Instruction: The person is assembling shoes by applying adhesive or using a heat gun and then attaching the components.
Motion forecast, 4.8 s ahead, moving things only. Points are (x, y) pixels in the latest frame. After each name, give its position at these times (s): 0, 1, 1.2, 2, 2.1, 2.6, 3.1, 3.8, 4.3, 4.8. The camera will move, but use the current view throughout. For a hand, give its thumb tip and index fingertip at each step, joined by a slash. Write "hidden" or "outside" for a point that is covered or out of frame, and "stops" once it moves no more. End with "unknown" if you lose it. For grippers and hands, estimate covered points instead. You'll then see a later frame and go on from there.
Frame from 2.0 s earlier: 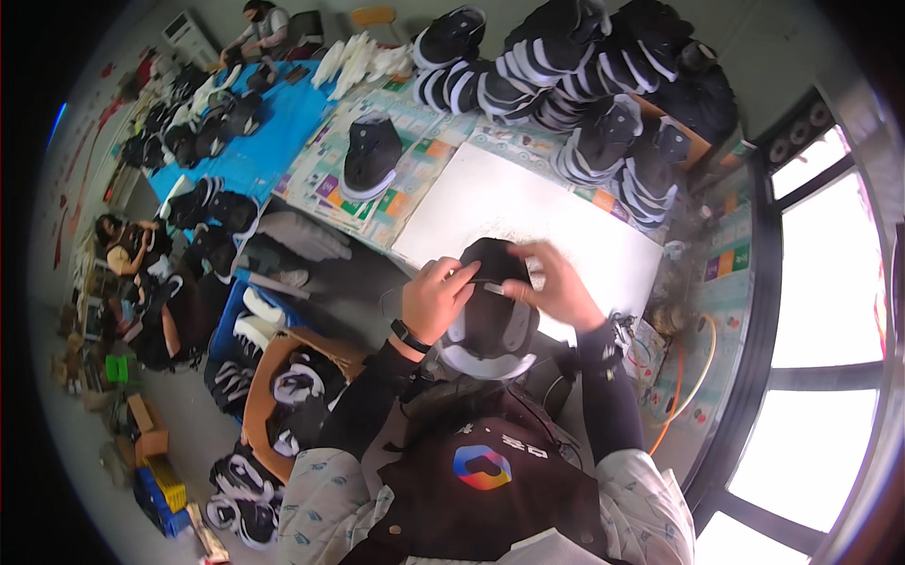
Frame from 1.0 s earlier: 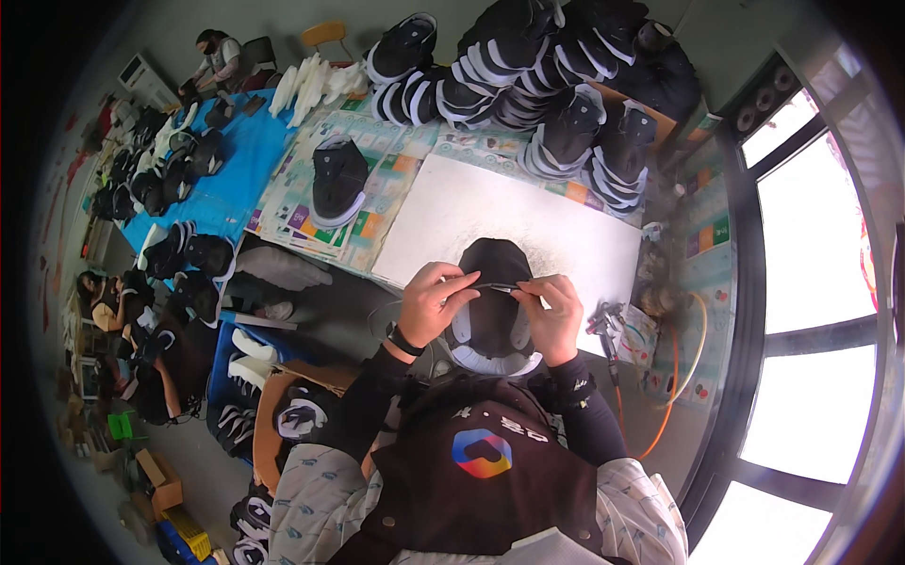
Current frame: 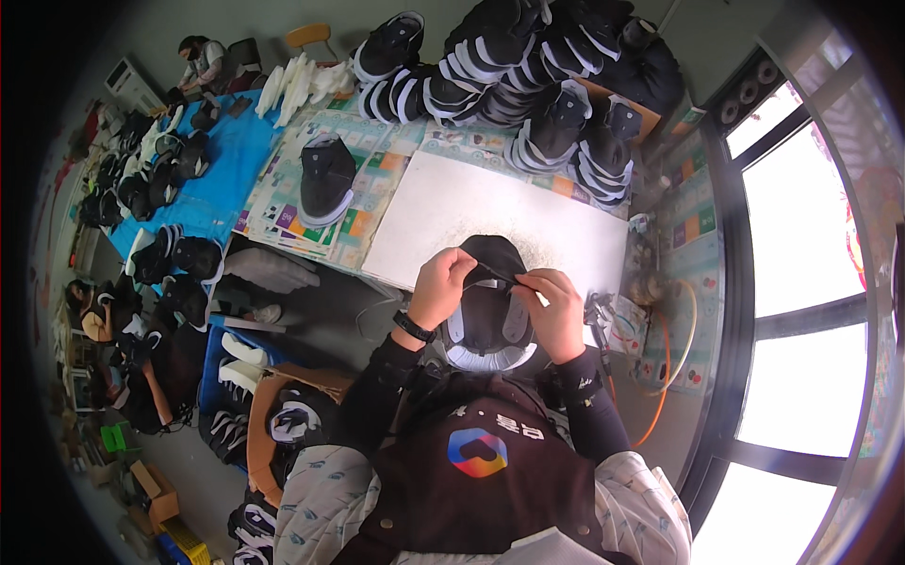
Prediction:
black shoe upper with pale trim: (489, 304) (490, 306) (490, 308) (489, 308) (488, 310) (485, 305) (484, 308) (476, 302) (470, 295) (488, 249)
left hand: (472, 257)/(468, 260) (461, 269)/(450, 269) (460, 261)/(461, 271) (450, 257)/(456, 267) (451, 255)/(461, 260) (438, 251)/(450, 258) (449, 256)/(457, 266) (424, 254)/(437, 252) (429, 239)/(438, 239) (410, 256)/(418, 240)
right hand: (517, 286)/(522, 278) (521, 260)/(522, 263) (520, 256)/(518, 266) (529, 289)/(534, 294) (533, 284)/(535, 290) (519, 308)/(522, 301) (519, 328)/(531, 320) (512, 312)/(517, 310) (501, 298)/(513, 265) (549, 250)/(553, 243)

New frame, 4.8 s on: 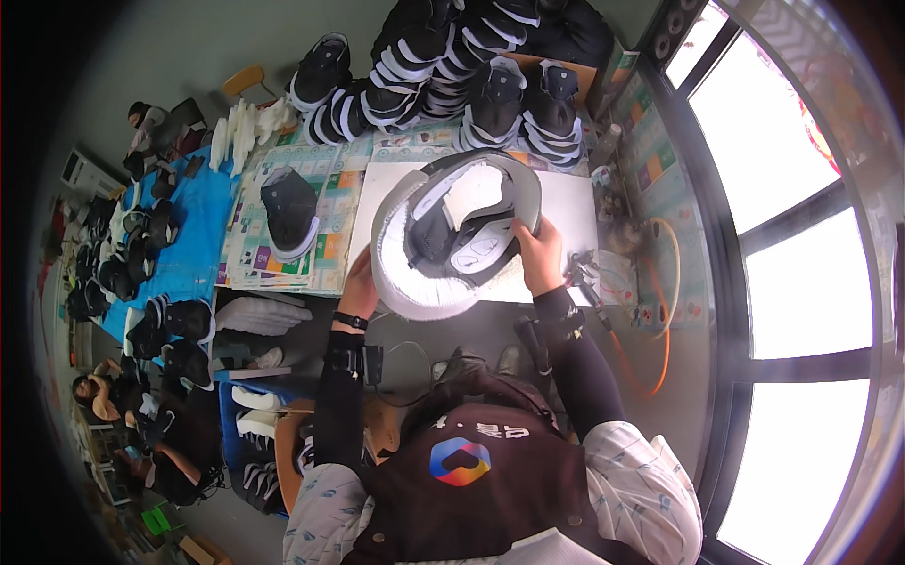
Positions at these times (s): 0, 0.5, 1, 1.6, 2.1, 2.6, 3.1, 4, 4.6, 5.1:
black shoe upper with pale trim: (455, 233) (433, 269) (390, 243) (445, 249) (484, 234) (507, 250) (522, 247) stops
left hand: (383, 259)/(388, 242) (387, 275)/(405, 266) (387, 246)/(414, 240) (401, 250)/(417, 246) (435, 234)/(440, 225) (471, 233)/(478, 223) (496, 226)/(509, 220) stops
right hand: (514, 220)/(517, 212) (480, 265)/(478, 260) (464, 286)/(488, 277) (522, 274)/(530, 268) (512, 272)/(505, 275) (519, 276)/(504, 283) (569, 292)/(575, 280) (578, 276)/(574, 267) (583, 282)/(580, 272) (575, 286)/(569, 278)

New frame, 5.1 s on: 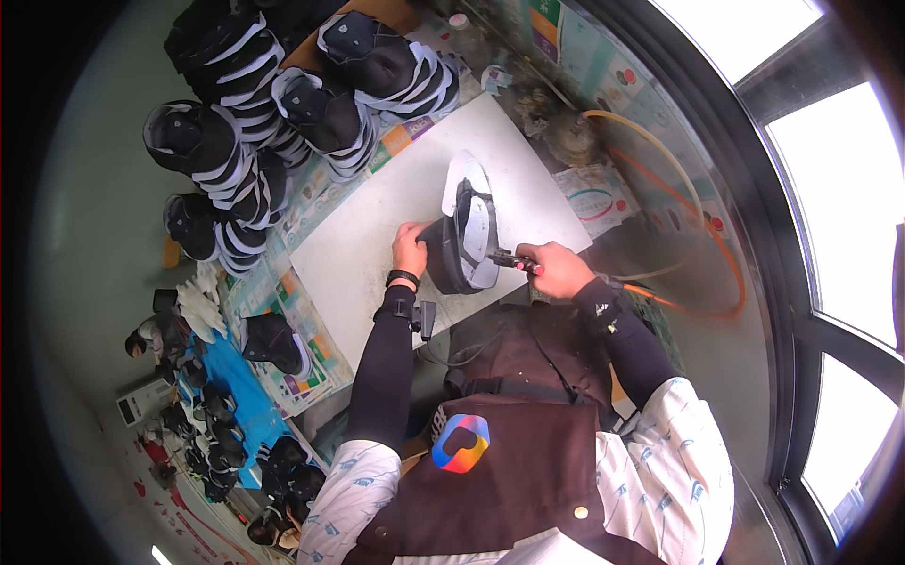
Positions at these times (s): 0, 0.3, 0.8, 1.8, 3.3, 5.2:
black shoe upper with pale trim: (461, 233) (461, 234) (463, 235) (454, 212) (474, 256) (448, 257)
adhesive spray gun with hoses: (515, 261) (508, 268) (527, 242) (507, 236) (537, 260) (516, 258)
left hand: (419, 237)/(429, 219) (419, 237)/(428, 219) (420, 241)/(428, 222) (406, 230)/(420, 204) (451, 218)/(437, 233) (421, 208)/(414, 220)
right hand: (535, 265)/(524, 256) (528, 272)/(516, 263) (542, 255)/(534, 240) (525, 248)/(517, 237) (547, 268)/(539, 258) (522, 273)/(519, 264)

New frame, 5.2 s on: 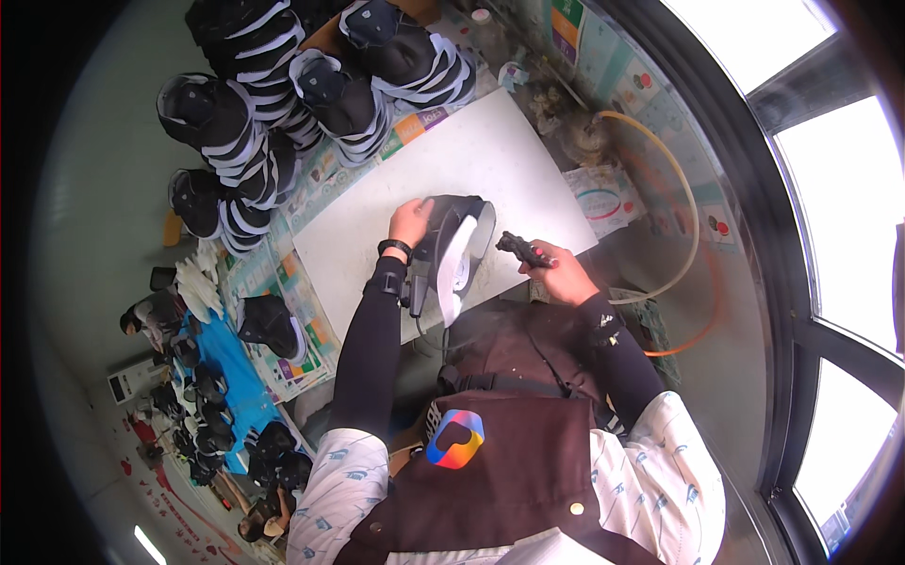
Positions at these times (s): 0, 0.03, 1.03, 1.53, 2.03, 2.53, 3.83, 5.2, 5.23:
black shoe upper with pale trim: (455, 249) (455, 249) (448, 246) (450, 246) (450, 247) (453, 248) (462, 231) (437, 180) (434, 183)
adhesive spray gun with hoses: (525, 251) (528, 250) (496, 272) (509, 262) (509, 266) (510, 262) (537, 236) (545, 243) (538, 247)
left hand: (432, 198)/(424, 210) (430, 198)/(424, 208) (415, 210)/(413, 220) (417, 209)/(415, 218) (417, 210)/(414, 217) (418, 211)/(416, 218) (451, 212)/(454, 209) (490, 180)/(490, 172) (488, 179)/(488, 172)
right hand: (529, 267)/(527, 259) (532, 266)/(529, 259) (508, 272)/(502, 268) (520, 274)/(512, 265) (518, 278)/(513, 272) (518, 275)/(511, 268) (548, 255)/(544, 241) (548, 256)/(552, 241) (541, 259)/(545, 244)

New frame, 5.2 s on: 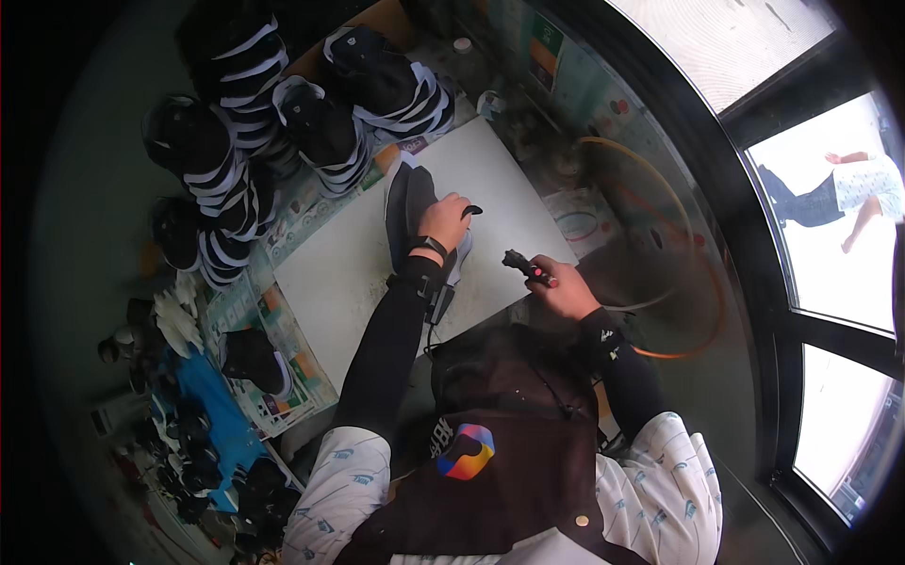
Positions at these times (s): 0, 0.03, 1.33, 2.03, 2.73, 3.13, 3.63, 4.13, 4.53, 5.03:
black shoe upper with pale trim: (419, 212) (416, 214) (401, 233) (386, 231) (427, 202) (426, 208) (419, 222) stops
adhesive spray gun with hoses: (527, 268) (521, 273) (485, 275) (491, 270) (516, 257) (519, 255) (519, 255) stops
left hand: (470, 209)/(470, 202) (468, 209)/(467, 202) (450, 218)/(445, 212) (428, 221)/(427, 216) (482, 208)/(475, 188) (476, 217)/(470, 197) (471, 231)/(459, 209) (472, 226)/(459, 204) stops
right hand: (532, 281)/(534, 266) (525, 284)/(527, 270) (485, 287)/(490, 280) (491, 286)/(493, 278) (520, 270)/(522, 259) stops

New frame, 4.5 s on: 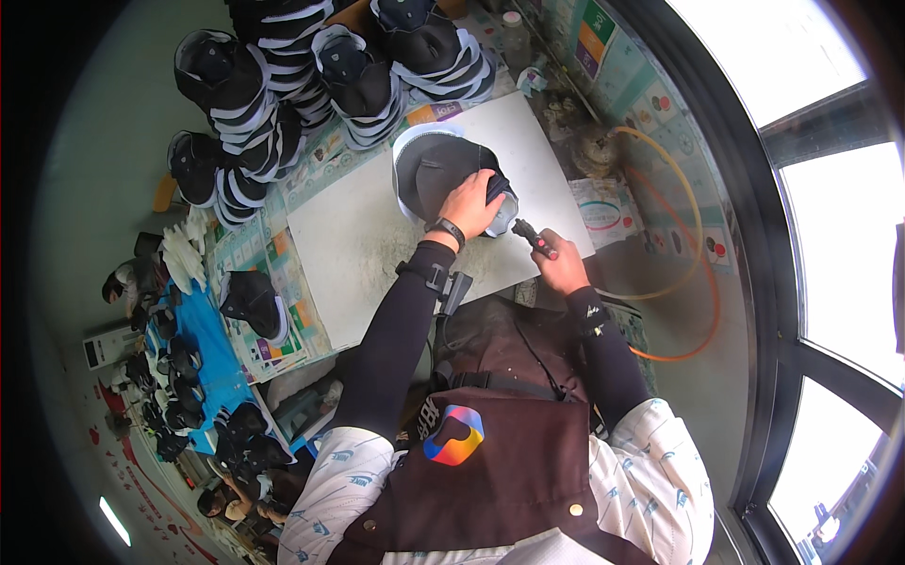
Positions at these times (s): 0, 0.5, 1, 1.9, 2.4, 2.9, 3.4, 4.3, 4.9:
black shoe upper with pale trim: (445, 175) (444, 177) (444, 175) (443, 176) (442, 177) (438, 201) (438, 209) (435, 227) (435, 227)
adhesive spray gun with hoses: (533, 239) (534, 237) (536, 235) (535, 235) (533, 234) (524, 240) (525, 251) (514, 262) (523, 252)
right hand: (537, 250)/(541, 243) (537, 248)/(541, 240) (539, 244)/(542, 239) (538, 244)/(541, 239) (535, 245)/(538, 238) (527, 254)/(529, 246) (531, 261)/(531, 251) (521, 272)/(520, 261) (526, 265)/(527, 253)

